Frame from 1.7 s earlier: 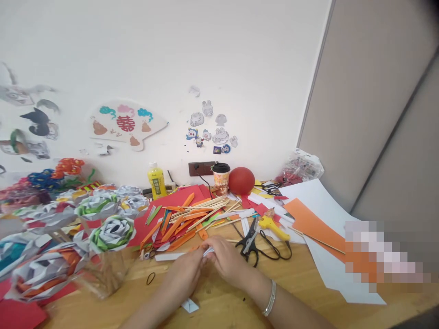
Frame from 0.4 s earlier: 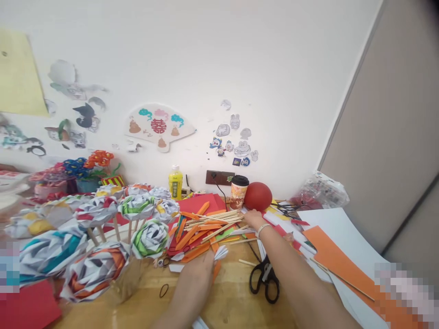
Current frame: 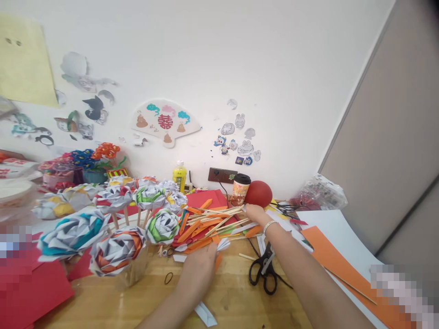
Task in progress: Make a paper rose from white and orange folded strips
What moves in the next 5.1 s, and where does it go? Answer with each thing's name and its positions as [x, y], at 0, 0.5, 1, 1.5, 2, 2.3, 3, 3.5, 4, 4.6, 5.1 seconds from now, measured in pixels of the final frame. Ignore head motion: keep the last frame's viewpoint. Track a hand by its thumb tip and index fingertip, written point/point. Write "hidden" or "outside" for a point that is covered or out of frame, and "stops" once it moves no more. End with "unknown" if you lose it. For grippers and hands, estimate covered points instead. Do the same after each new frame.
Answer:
bundle of white and orange folded paper strips: [218, 250] [217, 249] [217, 248] [218, 251] [217, 250] [216, 250] [221, 252] [226, 253] [229, 255] [231, 253] [229, 250]
thin tie wire: hidden [252, 202] [258, 196] [232, 234] [230, 231] [234, 237] [230, 248] hidden hidden hidden hidden
left hand: [213, 253]/[215, 260] [212, 252]/[213, 257] [209, 250]/[216, 247] [226, 246]/[230, 256] [222, 244]/[221, 255] [223, 241]/[220, 251] [227, 249]/[226, 254] [232, 256]/[230, 263] [230, 254]/[230, 266] [234, 259]/[240, 254] [231, 256]/[233, 258]

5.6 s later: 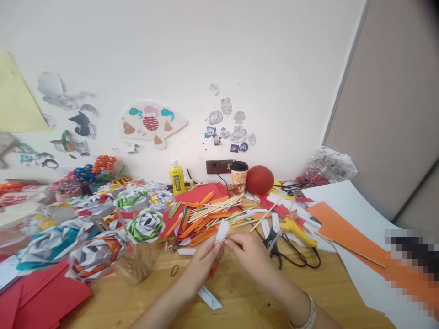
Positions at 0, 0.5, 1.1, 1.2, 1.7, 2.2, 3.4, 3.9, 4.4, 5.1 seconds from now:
bundle of white and orange folded paper strips: [221, 239] [219, 244] [217, 246] [217, 245] [217, 242] [220, 240] [219, 242] [229, 261] [213, 253] [225, 250]
left hand: [222, 241]/[223, 251] [221, 237]/[220, 248] [220, 236]/[219, 246] [220, 235]/[218, 244] [216, 236]/[212, 235] [221, 240]/[220, 236] [219, 236]/[219, 242] [232, 263]/[230, 273] [215, 239]/[218, 247] [222, 250]/[217, 259]
right hand: [226, 241]/[225, 251] [224, 241]/[220, 247] [223, 247]/[222, 253] [223, 246]/[222, 252] [221, 245]/[222, 252] [225, 243]/[227, 252] [225, 243]/[222, 239] [239, 254]/[240, 255] [224, 243]/[220, 248] [232, 262]/[229, 275]

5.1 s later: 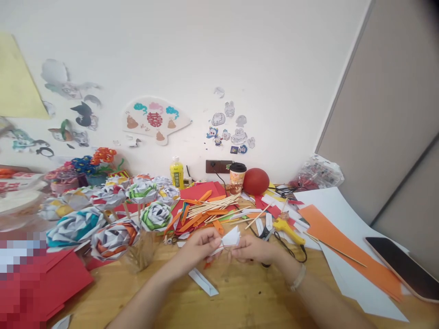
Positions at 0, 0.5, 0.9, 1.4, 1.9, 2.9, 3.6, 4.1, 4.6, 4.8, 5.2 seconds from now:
bundle of white and orange folded paper strips: [224, 243] [219, 242] [225, 239] [233, 257] [216, 239] [214, 243] [226, 241] [228, 234] [229, 242] [231, 246] [229, 242]
thin tie wire: [225, 247] [225, 243] [225, 240] [234, 255] hidden hidden [227, 242] [227, 236] [229, 241] [231, 247] hidden
left hand: [223, 242]/[217, 250] [223, 244]/[222, 253] [225, 235]/[221, 248] [233, 255]/[232, 264] [220, 237]/[221, 245] [224, 238]/[216, 242] [224, 239]/[218, 247] [229, 238]/[226, 249] [226, 240]/[230, 260] [228, 243]/[227, 269] [229, 235]/[232, 253]
right hand: [229, 254]/[225, 266] [227, 241]/[229, 244] [229, 247]/[224, 255] [241, 248]/[242, 250] [229, 243]/[223, 244] [221, 241]/[222, 247] [232, 245]/[226, 242] [230, 236]/[228, 237] [234, 242]/[227, 237] [234, 248]/[227, 241] [229, 241]/[229, 243]

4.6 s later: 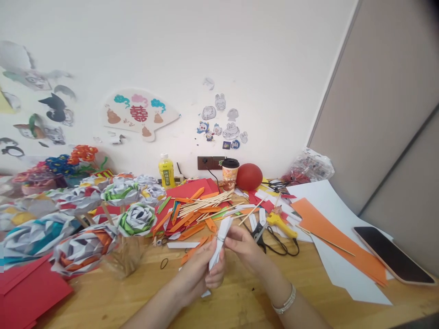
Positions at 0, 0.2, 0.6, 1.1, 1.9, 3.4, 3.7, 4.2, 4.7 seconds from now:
left hand: [217, 239]/[221, 260] [219, 242]/[218, 270] [220, 234]/[224, 252] [222, 238]/[222, 253] [223, 239]/[227, 257] [227, 243]/[224, 244] [225, 240]/[224, 253] [226, 242]/[226, 250] [228, 244]/[226, 250]
right hand: [225, 241]/[218, 236] [225, 248]/[218, 240] [220, 240]/[221, 241] [220, 239]/[213, 234] [227, 232]/[218, 236] [233, 225]/[224, 224] [225, 231]/[221, 228] [226, 231]/[222, 231] [226, 231]/[223, 232]

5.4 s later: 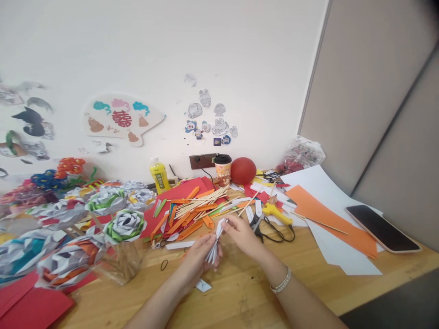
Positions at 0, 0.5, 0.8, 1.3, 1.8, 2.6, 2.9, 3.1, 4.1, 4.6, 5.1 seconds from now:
left hand: [218, 236]/[221, 244] [221, 238]/[224, 245] [215, 235]/[215, 244] [213, 248]/[215, 222] [206, 247]/[213, 231] [208, 240]/[215, 237] [209, 241]/[213, 243] [210, 240]/[214, 240] [209, 239]/[210, 244] [212, 237]/[213, 233] [212, 236]/[211, 229]
right hand: [223, 223]/[220, 228] [220, 225]/[218, 225] [215, 258]/[211, 221] [221, 242]/[222, 235] [220, 245]/[219, 244] [216, 241]/[216, 236] [219, 240]/[220, 241] [217, 239]/[217, 238] [213, 241]/[215, 239] [215, 237]/[215, 236] [215, 240]/[215, 229]

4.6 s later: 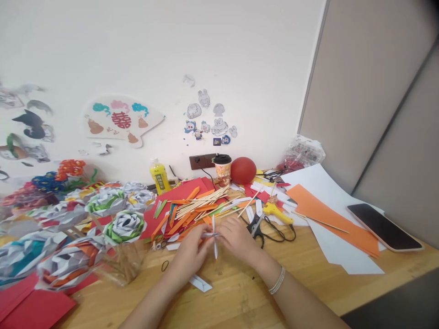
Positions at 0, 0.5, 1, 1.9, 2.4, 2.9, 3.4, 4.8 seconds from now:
bundle of white and orange folded paper strips: [215, 236] [211, 242] [211, 237] [210, 235] [211, 234] [212, 234] [213, 237] [217, 263]
thin tie wire: hidden [211, 242] hidden hidden hidden hidden hidden [217, 263]
left hand: [212, 238]/[213, 233] [212, 236]/[211, 229] [212, 238]/[212, 230] [209, 238]/[211, 231] [209, 240]/[213, 230] [208, 239]/[211, 238] [210, 241]/[215, 239] [219, 250]/[214, 249]
right hand: [216, 237]/[216, 236] [215, 240]/[215, 230] [219, 234]/[217, 230] [215, 237]/[209, 229] [217, 237]/[212, 233] [216, 239]/[212, 236] [218, 239]/[215, 240] [215, 253]/[217, 247]

